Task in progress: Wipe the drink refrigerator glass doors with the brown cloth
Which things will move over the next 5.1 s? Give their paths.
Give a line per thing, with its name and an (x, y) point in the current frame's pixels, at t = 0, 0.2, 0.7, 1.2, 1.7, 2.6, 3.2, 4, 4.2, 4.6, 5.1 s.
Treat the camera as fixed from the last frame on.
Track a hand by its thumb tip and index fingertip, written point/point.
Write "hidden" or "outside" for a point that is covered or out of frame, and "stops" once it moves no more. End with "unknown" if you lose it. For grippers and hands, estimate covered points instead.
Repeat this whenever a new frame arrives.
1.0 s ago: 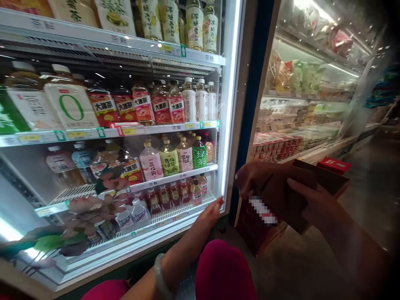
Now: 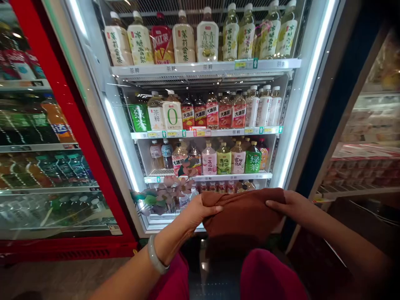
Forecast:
brown cloth: (242, 217) (232, 196) (227, 167) (227, 184) (224, 170) (206, 156) (195, 162) (184, 170) (177, 157) (202, 160) (223, 163)
left hand: (226, 209)/(225, 197) (216, 182)/(214, 175) (203, 165)/(201, 164) (215, 160)/(225, 165) (206, 153)/(214, 161) (202, 167)/(195, 152) (188, 168)/(182, 152) (171, 171)/(163, 155) (173, 172)/(165, 157) (195, 176)/(187, 160) (214, 177)/(204, 159)

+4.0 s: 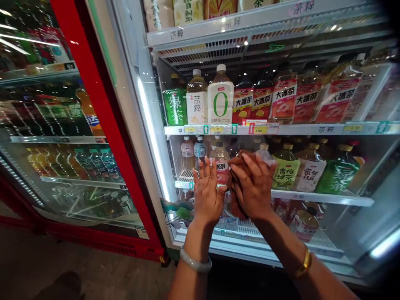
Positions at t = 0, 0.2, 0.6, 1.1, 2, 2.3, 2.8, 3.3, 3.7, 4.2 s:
brown cloth: (239, 183) (231, 163) (271, 170) (317, 181) (329, 197) (355, 188) (366, 191) (368, 192) (377, 195) (379, 196)
left hand: (226, 186)/(213, 160) (229, 189)/(215, 162) (266, 200)/(242, 167) (302, 207)/(272, 170) (329, 209)/(305, 175) (331, 203)/(316, 173) (306, 191)/(318, 173) (309, 191)/(318, 173) (312, 192)/(320, 173) (317, 195)/(322, 175)
right hand: (235, 179)/(230, 167) (228, 169)/(223, 156) (261, 173)/(257, 158) (306, 177)/(306, 165) (315, 193)/(316, 184) (342, 183)/(348, 169) (350, 186)/(360, 172) (353, 185)/(367, 170) (357, 190)/(371, 178) (363, 190)/(373, 176)

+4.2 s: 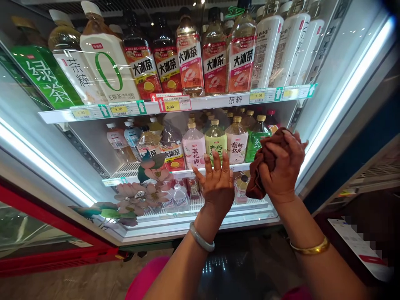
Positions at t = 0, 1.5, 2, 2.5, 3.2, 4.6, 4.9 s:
brown cloth: (264, 164) (299, 167) (278, 177) (237, 188) (228, 173) (177, 183) (198, 161)
left hand: (229, 171)/(225, 152) (246, 177)/(253, 160) (236, 181)/(238, 164) (208, 183)/(203, 163) (193, 181)/(184, 163) (171, 179)/(153, 160) (179, 178)/(154, 160)
right hand: (258, 160)/(260, 147) (299, 162)/(314, 144) (273, 173)/(277, 159) (232, 181)/(229, 173) (223, 171)/(221, 159) (181, 183)/(175, 176) (195, 163)/(211, 148)

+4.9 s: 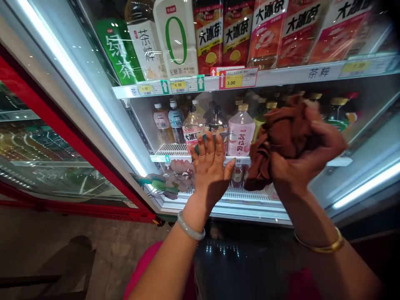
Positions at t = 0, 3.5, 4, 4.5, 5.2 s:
brown cloth: (279, 140) (260, 145) (267, 142) (253, 146) (234, 134)
left hand: (232, 160)/(218, 136) (221, 154)/(221, 128) (224, 154)/(221, 128) (224, 154)/(222, 129) (270, 193)/(268, 146)
right hand: (269, 143)/(316, 123) (250, 157)/(256, 143) (251, 158)/(265, 137) (243, 161)/(253, 141) unknown

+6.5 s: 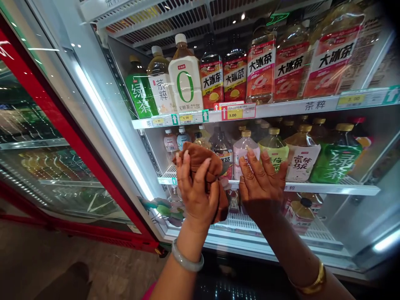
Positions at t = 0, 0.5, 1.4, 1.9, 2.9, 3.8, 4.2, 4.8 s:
brown cloth: (204, 172) (191, 172) (188, 173) (188, 173) (218, 175) (205, 180) (198, 181) (191, 186)
left hand: (211, 178)/(210, 161) (198, 179)/(202, 166) (193, 180)/(199, 170) (192, 182)/(196, 165) (218, 190)/(227, 177) (206, 189)/(213, 177) (199, 191)/(207, 185) (193, 195)/(205, 190)
right hand: (242, 176)/(239, 158) (236, 178)/(237, 157) (238, 177)/(237, 159) (237, 177)/(238, 159) (239, 176)/(237, 159) (216, 184)/(215, 167) (216, 181)/(215, 165) (211, 179)/(208, 162)

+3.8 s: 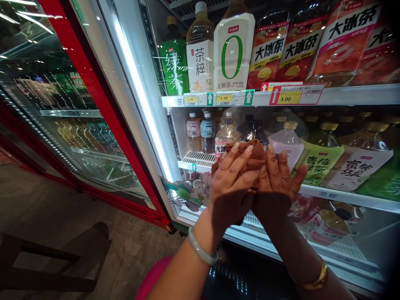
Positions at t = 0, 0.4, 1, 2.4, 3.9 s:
brown cloth: (245, 168) (234, 169) (223, 173) (200, 164) (221, 173)
left hand: (245, 179)/(257, 167) (234, 180)/(245, 175) (226, 183)/(241, 180) (201, 172)/(211, 160) (219, 183)/(230, 177)
right hand: (251, 175)/(260, 156) (251, 172)/(258, 153) (247, 169)/(254, 149) (233, 167)/(241, 146) (236, 168)/(241, 148)

